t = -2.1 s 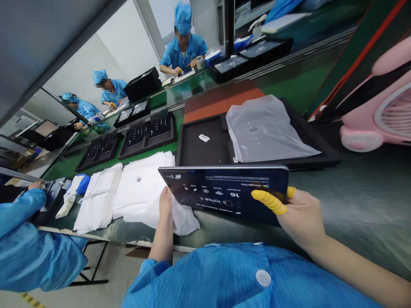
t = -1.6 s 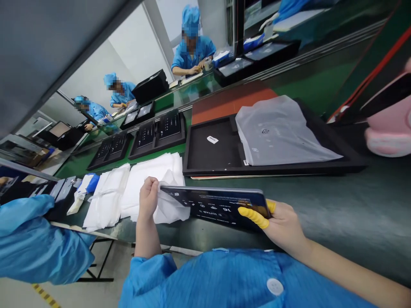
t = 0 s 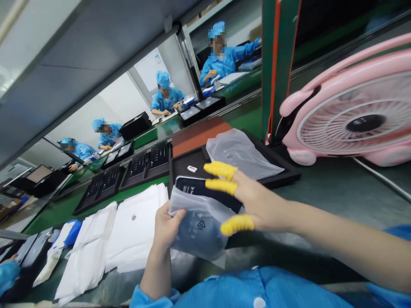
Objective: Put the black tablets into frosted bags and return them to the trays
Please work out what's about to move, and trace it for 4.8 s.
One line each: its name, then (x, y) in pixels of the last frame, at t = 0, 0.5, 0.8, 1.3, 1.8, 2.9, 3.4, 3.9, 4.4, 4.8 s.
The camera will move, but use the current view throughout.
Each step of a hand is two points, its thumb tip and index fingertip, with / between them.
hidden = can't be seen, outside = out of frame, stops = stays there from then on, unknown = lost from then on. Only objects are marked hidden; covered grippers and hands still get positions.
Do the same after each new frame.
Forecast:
black tablet: (202, 210) (213, 216) (209, 220) (196, 224) (198, 174) (188, 135) stops
frosted plastic bag: (200, 224) (217, 216) (211, 219) (196, 221) (195, 171) (188, 135) stops
black two-slot tray: (222, 164) (222, 164) (222, 164) (222, 164) (222, 164) (222, 164) (222, 171) (209, 148) (205, 132) (204, 131)
left hand: (187, 208)/(185, 206) (185, 218)/(183, 212) (168, 211)/(173, 207) (141, 197)/(149, 200) (140, 182)/(144, 184) (213, 194)/(206, 191) (210, 195)/(207, 197) (206, 164)/(200, 165) (205, 142)/(201, 143) (175, 158)/(171, 162)
right hand: (218, 222)/(205, 186) (211, 168)/(212, 156) (218, 211)/(210, 186) (201, 214)/(203, 209) (194, 151)/(195, 151) (241, 198)/(238, 200) (237, 196)/(232, 196) (230, 184)/(224, 180) (231, 186)/(226, 184) (232, 183)/(226, 183)

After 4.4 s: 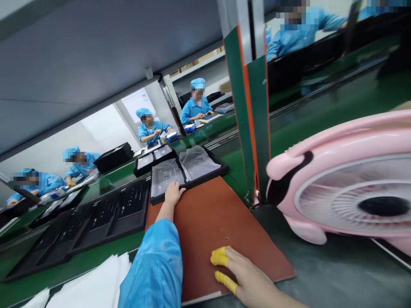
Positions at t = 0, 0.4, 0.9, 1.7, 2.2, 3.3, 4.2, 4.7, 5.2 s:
black two-slot tray: (117, 211) (116, 211) (115, 225) (185, 261) (180, 292) outside stops
black tablet: (132, 199) (132, 199) (132, 199) (132, 199) (132, 199) (132, 199) (213, 220) (213, 220) (226, 219)
left hand: (185, 187)/(180, 187) (148, 207)/(143, 213) (118, 243)/(116, 251) outside outside outside outside unknown
right hand: (217, 274)/(209, 265) (217, 270)/(210, 265) (209, 278)/(204, 261) (249, 247)/(251, 227) outside outside (182, 200)/(185, 190) (174, 194)/(179, 188) (196, 270)/(208, 225)

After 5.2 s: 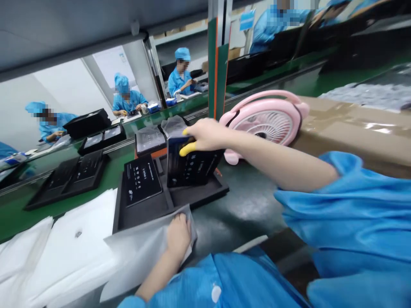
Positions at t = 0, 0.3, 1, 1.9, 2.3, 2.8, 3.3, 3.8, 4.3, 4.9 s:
black tablet: (195, 159) (217, 178) (207, 202) (156, 220) (182, 208) (175, 204) (178, 203) (152, 206) (177, 185) (191, 173)
frosted plastic bag: (146, 252) (148, 255) (146, 259) (154, 220) (175, 224) (172, 215) (182, 203) (149, 202) (176, 182) (191, 172)
left hand: (186, 222)/(185, 223) (184, 221)/(183, 223) (150, 216)/(150, 226) (191, 196)/(190, 207) (157, 211)/(152, 217) (139, 217)/(139, 217) (147, 213)/(145, 209) (103, 181)/(109, 184) (107, 217)/(107, 218) (114, 216)/(112, 220)
right hand: (181, 155)/(187, 142) (244, 160)/(243, 156) (227, 198)/(227, 191) (177, 199)/(178, 202) (183, 197)/(180, 187) (211, 208)/(205, 206) (209, 204)/(193, 180) (173, 197)/(173, 195) unknown

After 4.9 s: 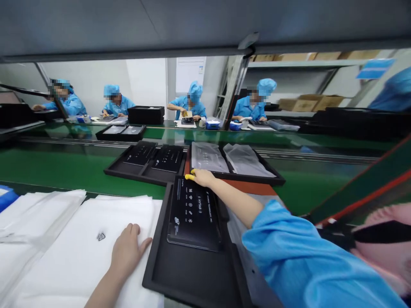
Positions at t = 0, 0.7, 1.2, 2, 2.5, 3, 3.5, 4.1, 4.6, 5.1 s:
black two-slot tray: (225, 240) (225, 240) (225, 240) (225, 240) (225, 240) (225, 240) (225, 240) (228, 238) (231, 221) (229, 157)
black tablet: (194, 212) (250, 221) (292, 278) (206, 254) (186, 235) (197, 214) (190, 207) (221, 150) stops
frosted plastic bag: (100, 246) (111, 253) (147, 292) (144, 253) (190, 240) (189, 214) (191, 205) (221, 150) stops
left hand: (144, 234)/(139, 236) (120, 225)/(121, 237) (180, 249)/(182, 252) (219, 292)/outside (329, 306)/outside (213, 216)/(198, 215) (200, 210)/(187, 208) (166, 217)/(160, 206) (158, 203)/(155, 203) unknown
right hand: (190, 176)/(192, 174) (247, 203)/(258, 195) outside/(378, 307) (284, 293)/(262, 271) (262, 255)/(256, 264) (318, 250)/(268, 239) (251, 149)/(242, 143) (372, 299)/(342, 268) (354, 269)/(339, 247) (292, 162)/(292, 159)

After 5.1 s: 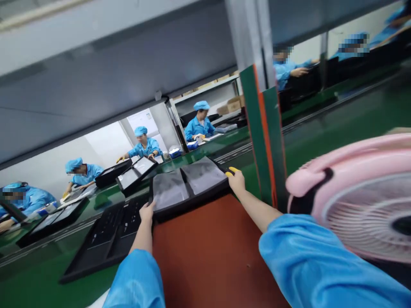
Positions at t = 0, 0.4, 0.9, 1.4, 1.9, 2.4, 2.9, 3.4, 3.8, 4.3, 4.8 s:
black two-slot tray: (112, 235) (112, 235) (112, 235) (120, 226) (104, 265) outside outside outside stops
right hand: (227, 171)/(228, 167) (218, 190)/(217, 184) (194, 227)/(191, 226) (199, 226)/(195, 229) (181, 266)/(182, 260) unknown

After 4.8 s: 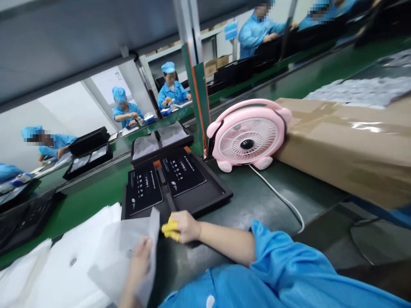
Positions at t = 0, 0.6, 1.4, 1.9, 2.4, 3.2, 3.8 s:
black tablet: (183, 173) (182, 175) (182, 168) (189, 170) (171, 219) (170, 218) (146, 249)
frosted plastic bag: (110, 258) (143, 263) (145, 262) (132, 275) (125, 260) (113, 233) (142, 250)
right hand: (165, 235)/(163, 234) (173, 167)/(171, 159) (162, 151)/(168, 147) (198, 151)/(203, 151) (188, 210)/(191, 205) (182, 205)/(186, 203) (158, 226)/(165, 228)

